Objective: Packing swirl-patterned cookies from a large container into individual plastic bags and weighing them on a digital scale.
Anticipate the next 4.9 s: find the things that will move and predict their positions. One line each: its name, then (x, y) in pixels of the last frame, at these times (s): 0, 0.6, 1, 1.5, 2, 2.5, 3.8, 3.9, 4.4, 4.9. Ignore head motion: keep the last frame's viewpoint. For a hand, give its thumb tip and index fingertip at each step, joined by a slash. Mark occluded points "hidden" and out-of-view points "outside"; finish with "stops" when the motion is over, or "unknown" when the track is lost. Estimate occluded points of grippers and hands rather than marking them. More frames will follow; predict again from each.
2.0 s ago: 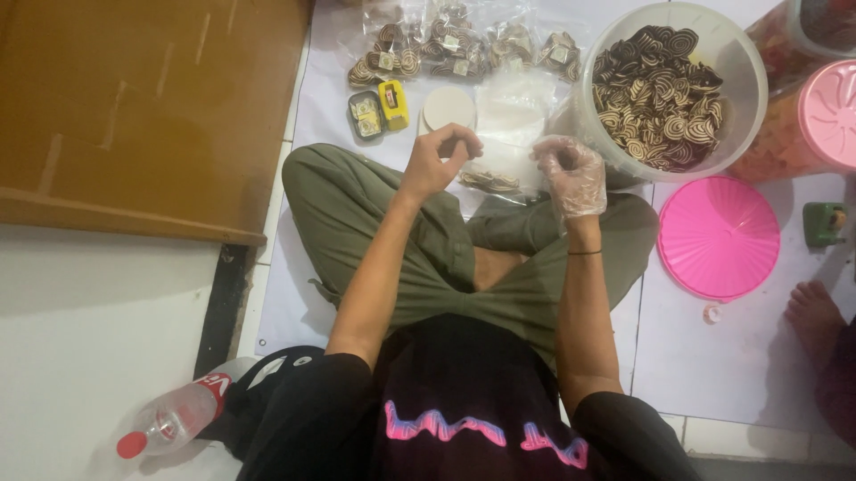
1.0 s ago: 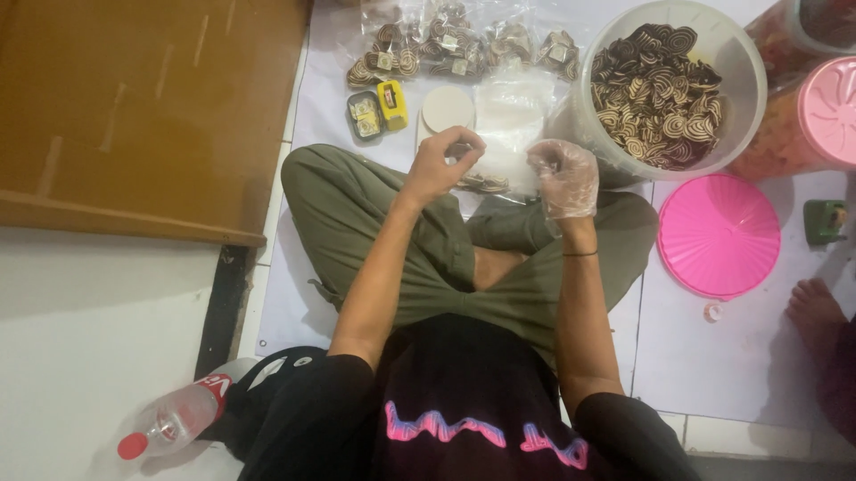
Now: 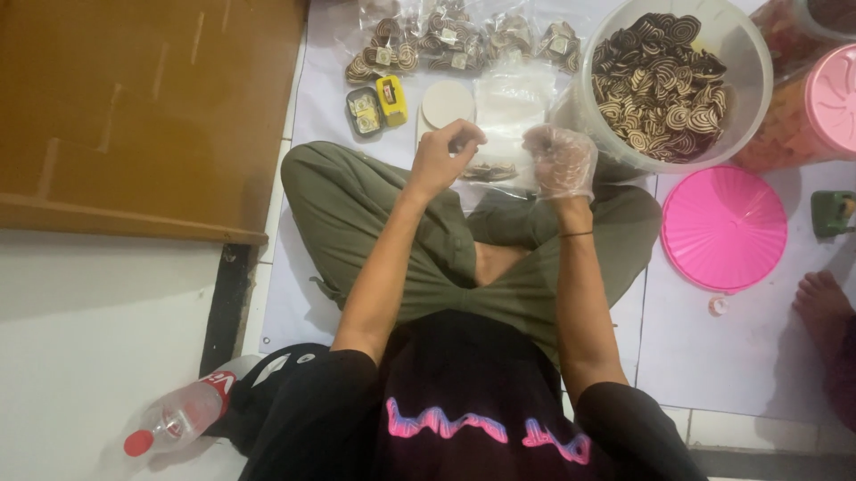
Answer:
left hand: (476, 144)/(480, 139) (467, 144)/(479, 141) (465, 139)/(469, 127) (453, 140)/(459, 139) (456, 144)/(462, 132) (453, 143)/(459, 139) (457, 138)/(464, 131) stops
right hand: (534, 138)/(528, 136) (527, 147)/(520, 143) (521, 145)/(525, 137) (518, 143)/(512, 145) (516, 146)/(513, 139) (518, 146)/(513, 148) (520, 140)/(519, 136) stops

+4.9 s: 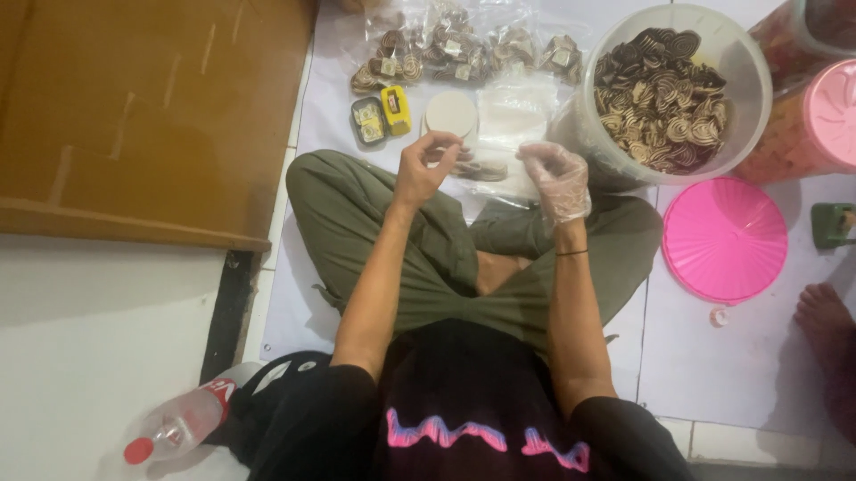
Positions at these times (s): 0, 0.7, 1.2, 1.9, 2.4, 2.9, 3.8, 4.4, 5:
clear plastic bag of swirl cookies: (486, 168) (487, 174) (489, 177) (494, 202) (500, 175) (490, 181) (486, 158) stops
left hand: (458, 152)/(464, 144) (461, 147)/(468, 145) (469, 157)/(474, 149) (502, 184)/(500, 181) (523, 147)/(516, 151) (503, 130)/(487, 152) (395, 141)/(380, 132) (395, 127)/(396, 128) (406, 134)/(405, 142)
right hand: (518, 159)/(522, 151) (516, 160)/(523, 159) (523, 165)/(527, 156) (507, 181)/(510, 181) (525, 134)/(522, 146) (512, 137)/(518, 165) (521, 114)/(512, 129) (528, 131)/(520, 141) (524, 132)/(515, 145)

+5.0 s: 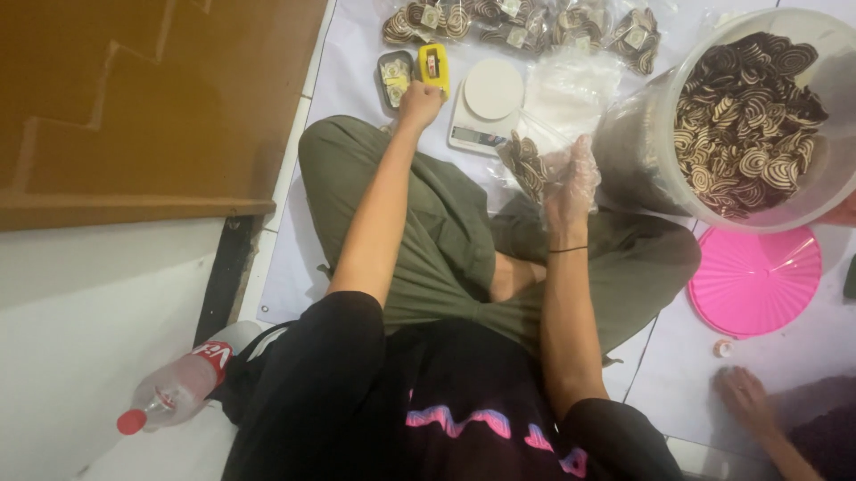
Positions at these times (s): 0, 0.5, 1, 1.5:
left hand: (436, 91)/(433, 98) (444, 95)/(436, 103) (440, 97)/(430, 108) (500, 126)/(498, 124)

